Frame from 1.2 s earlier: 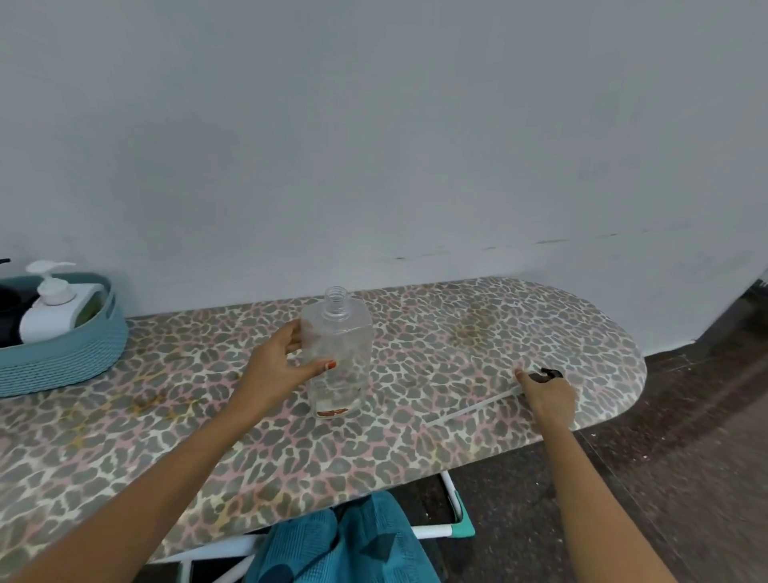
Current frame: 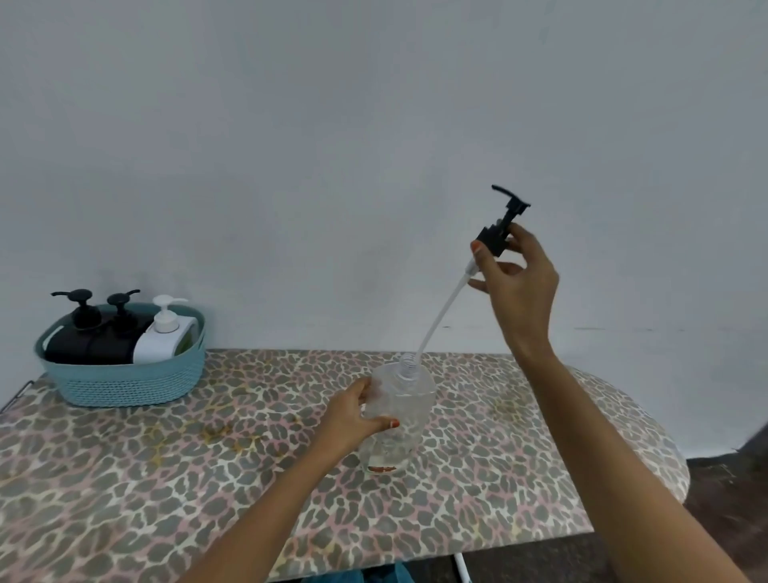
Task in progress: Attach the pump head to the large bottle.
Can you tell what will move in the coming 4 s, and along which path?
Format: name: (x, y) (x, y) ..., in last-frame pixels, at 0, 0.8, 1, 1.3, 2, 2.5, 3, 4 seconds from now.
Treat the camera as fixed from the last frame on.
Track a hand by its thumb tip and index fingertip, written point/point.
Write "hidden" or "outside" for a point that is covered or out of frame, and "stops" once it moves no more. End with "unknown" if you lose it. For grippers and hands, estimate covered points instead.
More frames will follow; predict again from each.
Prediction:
black pump head with white tube: (500, 228) (413, 347) (415, 345) (417, 348) stops
right hand: (475, 243)/(498, 222) (385, 365)/(414, 344) (403, 364)/(402, 335) (388, 360)/(413, 347) (390, 366)/(414, 341) (391, 367)/(415, 353) (388, 366)/(417, 351) (394, 370)/(408, 354)

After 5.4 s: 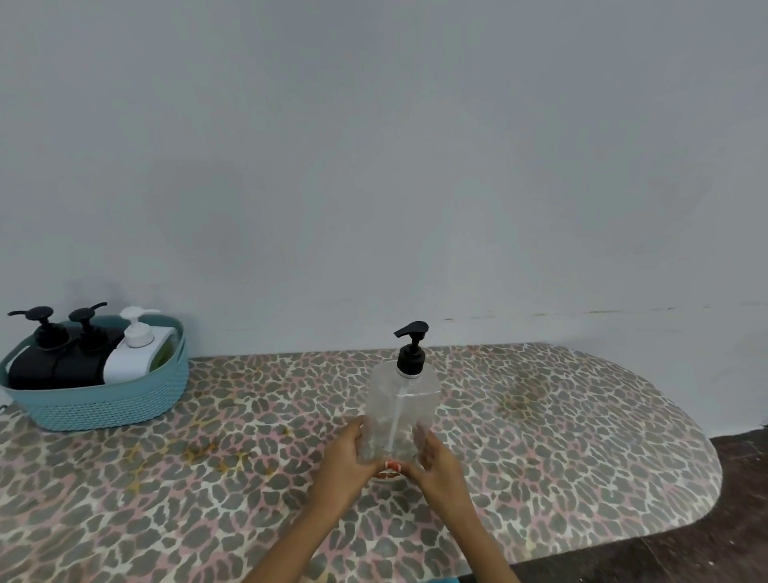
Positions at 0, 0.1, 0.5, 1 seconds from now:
large clear plastic bottle: (400, 415) (413, 397) (478, 334) (481, 330)
black pump head with white tube: (413, 350) (428, 337) (492, 284) (495, 287)
left hand: (393, 458)/(376, 417) (405, 439)/(388, 399) (471, 363)/(455, 339) (473, 355)/(458, 335)
right hand: (394, 462)/(409, 424) (408, 443)/(421, 410) (472, 368)/(483, 342) (480, 364)/(488, 343)

